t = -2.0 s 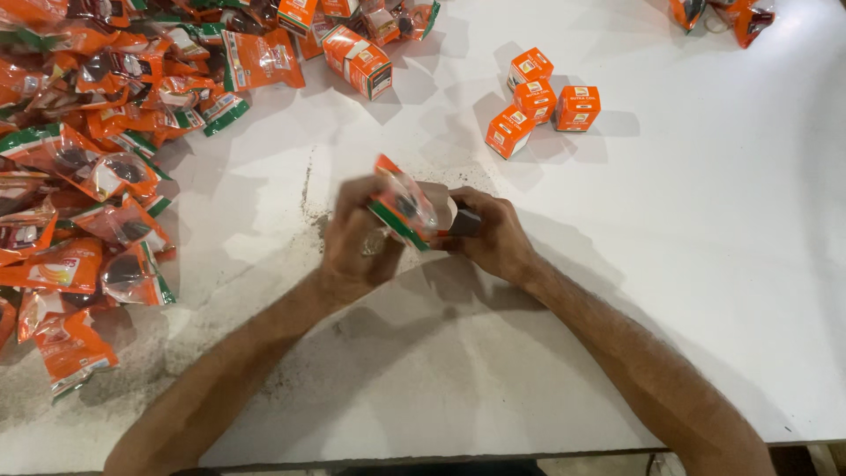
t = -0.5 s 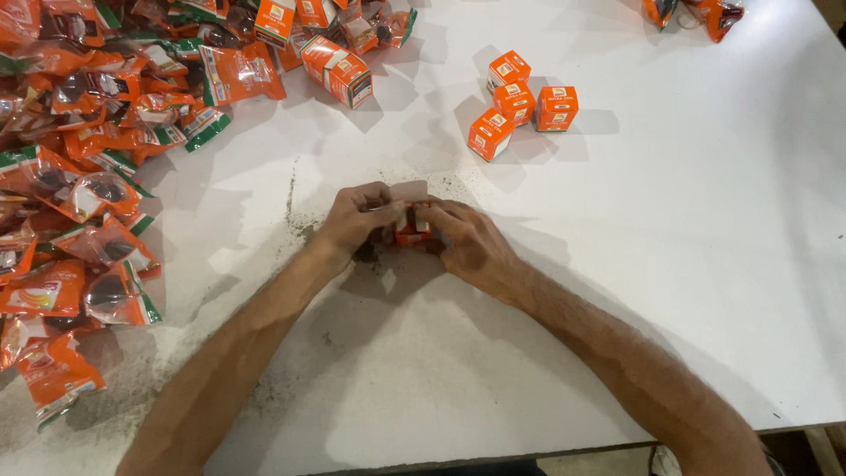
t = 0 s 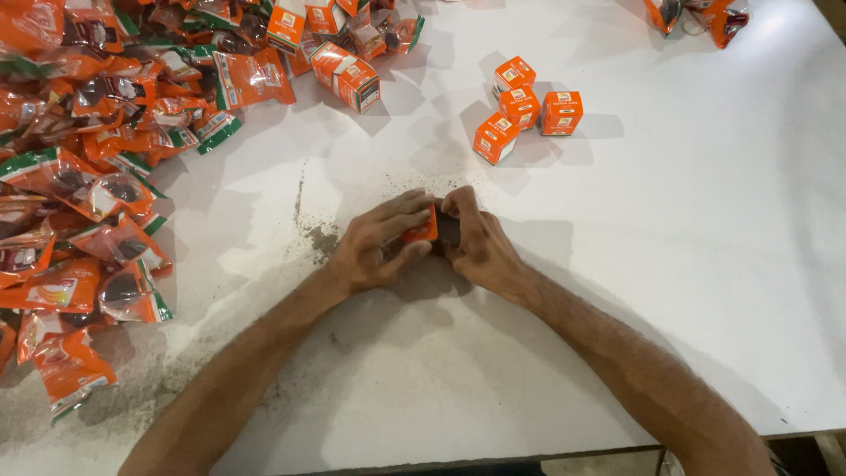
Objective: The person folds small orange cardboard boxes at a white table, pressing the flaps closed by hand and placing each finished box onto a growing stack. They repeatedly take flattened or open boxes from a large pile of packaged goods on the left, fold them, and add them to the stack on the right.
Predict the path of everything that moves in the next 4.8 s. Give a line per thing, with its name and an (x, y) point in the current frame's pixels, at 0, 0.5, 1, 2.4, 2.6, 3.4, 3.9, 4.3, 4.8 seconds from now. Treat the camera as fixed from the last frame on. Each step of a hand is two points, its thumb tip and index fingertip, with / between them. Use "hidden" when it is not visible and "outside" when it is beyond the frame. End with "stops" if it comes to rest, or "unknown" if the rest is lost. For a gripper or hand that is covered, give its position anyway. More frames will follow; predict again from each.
small orange cardboard box: (423, 225) (437, 222) (490, 162) stops
small orange cardboard box: (356, 83) (356, 83) (356, 83) (460, 193) (462, 196) (427, 219) (419, 229) (422, 232) (427, 236)
small orange cardboard box: (329, 61) (329, 61) (329, 61) (408, 128) (325, 91) (368, 86) stops
orange and green plastic packet: (213, 127) (213, 127) (213, 127) (213, 127) (213, 127) (291, 131) (328, 140) (356, 151) (416, 218)
left hand: (425, 246)/(431, 215) (423, 243)/(421, 233) (396, 169)/(376, 136) (442, 206)/(446, 140) (333, 114)/(337, 80) (295, 157)/(275, 118) (339, 172)/(318, 122) (369, 179)/(351, 173) (424, 247)/(420, 210)
right hand: (445, 241)/(449, 206) (441, 247)/(440, 200) (460, 204)/(465, 155) (464, 215)/(466, 158) (470, 217)/(467, 172) (424, 246)/(436, 179) (416, 258)/(423, 198) (427, 266)/(428, 225) (426, 265)/(431, 224)

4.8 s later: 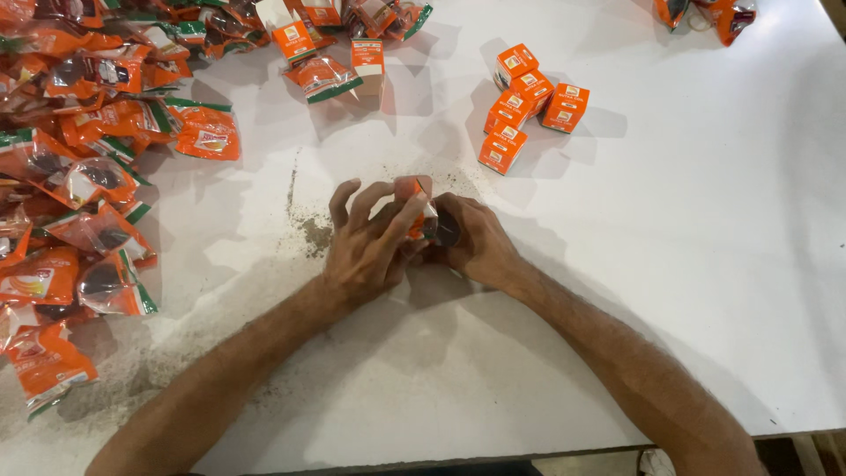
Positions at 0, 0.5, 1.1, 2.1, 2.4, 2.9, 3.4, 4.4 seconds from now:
small orange cardboard box: (426, 227) (427, 230) (412, 224) (424, 229) (419, 227) (542, 184) stops
small orange cardboard box: (368, 65) (368, 65) (368, 65) (368, 65) (368, 65) (410, 127) (447, 180) (435, 223)
orange and green plastic packet: (324, 78) (324, 78) (324, 78) (324, 78) (324, 78) (324, 78) (324, 78) (405, 237)
left hand: (423, 239)/(419, 200) (415, 218)/(416, 199) (406, 230)/(401, 211) (417, 237)/(414, 221) (406, 254)/(406, 243) (400, 87)/(412, 73) (416, 109)/(412, 90) (415, 249)/(403, 253)
right hand: (423, 257)/(429, 215) (423, 257)/(426, 205) (425, 255)/(413, 209) (425, 249)/(446, 212) (427, 252)/(425, 184) (442, 213)/(441, 165) (440, 213)/(467, 151) (434, 250)/(427, 212)

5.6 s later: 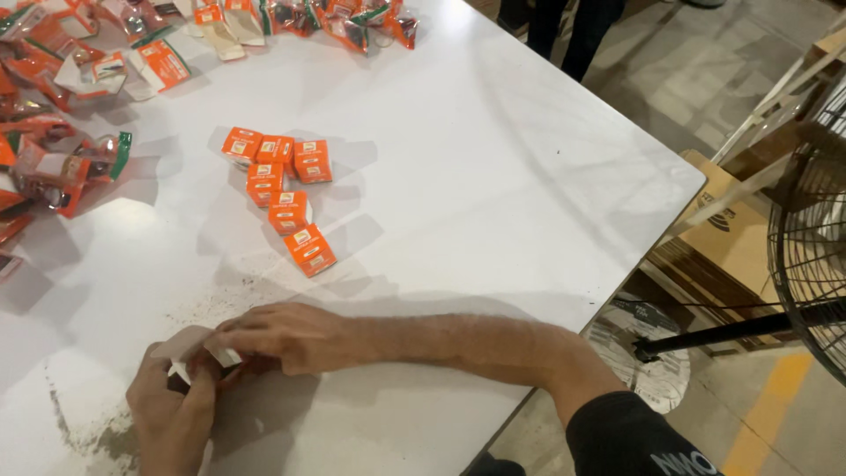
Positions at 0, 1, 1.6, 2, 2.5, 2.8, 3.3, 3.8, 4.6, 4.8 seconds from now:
small orange cardboard box: (211, 360) (231, 337) (271, 240) (303, 206) stops
small orange cardboard box: outside outside outside outside (226, 249) (241, 231) (216, 311) (253, 315) (231, 325) (211, 324)
orange and green plastic packet: (37, 170) (37, 170) (37, 170) (37, 170) (47, 169) (53, 169) (111, 335) (219, 324) (212, 328) hidden
left hand: (203, 362)/(201, 340) (232, 355)/(221, 342) (189, 325)/(163, 304) (56, 218)/outside (87, 176)/(55, 118) (134, 186)/(106, 156) (151, 346)/(123, 356) (257, 335)/(211, 306) (223, 315)/(221, 305) (234, 325)/(225, 313)
right hand: (255, 371)/(210, 343) (266, 351)/(237, 315) (268, 268)/(249, 220) (258, 302)/(227, 255) (258, 271)/(243, 236) (267, 233)/(245, 221) (257, 322)/(220, 284) (279, 319)/(232, 295) (267, 337)/(228, 298) (271, 333)/(215, 303)

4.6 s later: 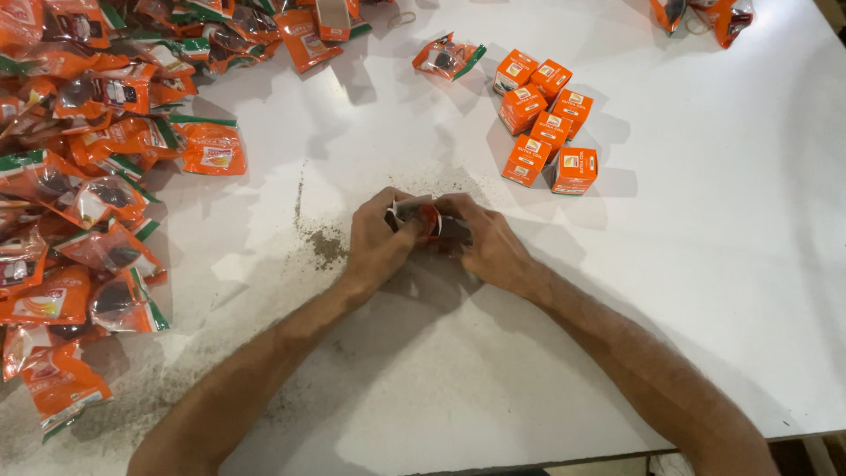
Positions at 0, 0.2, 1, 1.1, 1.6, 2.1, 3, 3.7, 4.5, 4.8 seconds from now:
small orange cardboard box: (430, 225) (414, 214) (415, 226) (416, 227) (428, 224) (428, 224) (499, 120) stops
small orange cardboard box: (333, 19) (333, 19) (333, 19) (333, 19) (333, 19) (333, 19) (336, 10) (460, 172) (461, 218) (454, 215)
orange and green plastic packet: (448, 57) (448, 57) (448, 57) (448, 57) (448, 57) (448, 57) (448, 57) (448, 57) (437, 209) (437, 213)
left hand: (423, 212)/(423, 203) (423, 225)/(419, 211) (415, 206)/(411, 212) (418, 210)/(412, 217) (424, 238)/(426, 211) (423, 255)/(422, 243) (332, 36)/outside (450, 71)/(470, 14) (428, 228)/(407, 232) (436, 240)/(434, 198)
right hand: (441, 251)/(436, 202) (444, 250)/(427, 200) (438, 244)/(421, 205) (437, 245)/(423, 207) (450, 246)/(448, 212) (439, 254)/(429, 197) (441, 222)/(440, 169) (449, 202)/(480, 139) (444, 238)/(439, 202) (453, 234)/(444, 194)

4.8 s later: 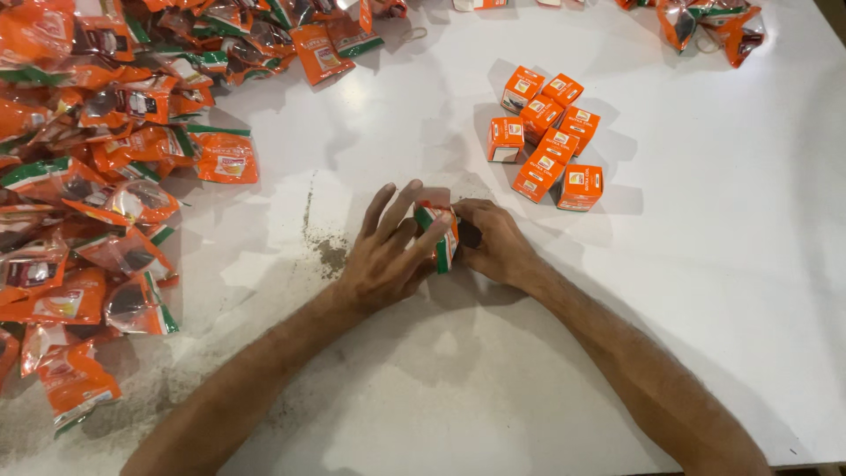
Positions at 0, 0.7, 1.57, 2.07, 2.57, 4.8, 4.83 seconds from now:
small orange cardboard box: (457, 231) (436, 222) (433, 226) (440, 226) (448, 225) (512, 156) (512, 156)
left hand: (439, 255)/(438, 214) (435, 214)/(416, 185) (429, 210)/(425, 211) (438, 246)/(439, 219) (437, 250)/(434, 242) outside outside
right hand: (456, 248)/(448, 209) (446, 254)/(448, 206) (454, 249)/(439, 216) (457, 241)/(462, 209) (459, 248)/(454, 201) (449, 233)/(447, 189) (449, 234)/(447, 191)

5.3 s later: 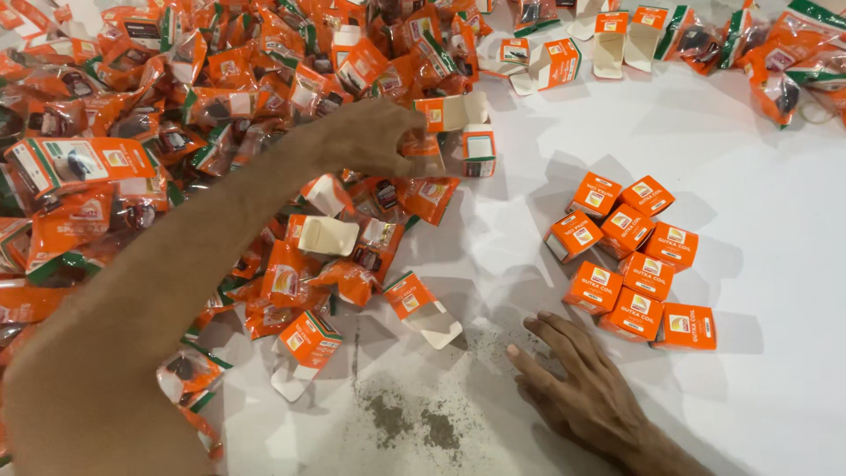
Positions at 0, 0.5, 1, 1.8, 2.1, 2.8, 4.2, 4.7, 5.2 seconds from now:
small orange cardboard box: (416, 304) (416, 304) (416, 304) (416, 304) (416, 304) (416, 304) (416, 304) (450, 383) (464, 379)
small orange cardboard box: (440, 114) (489, 188) stops
small orange cardboard box: (420, 153) (544, 251) stops
small orange cardboard box: hidden hidden (427, 171) (496, 285) stops
right hand: (524, 386)/(512, 350) (522, 385)/(512, 350) (524, 389)/(514, 345) (520, 396)/(513, 350) (514, 453)/(510, 391) unknown

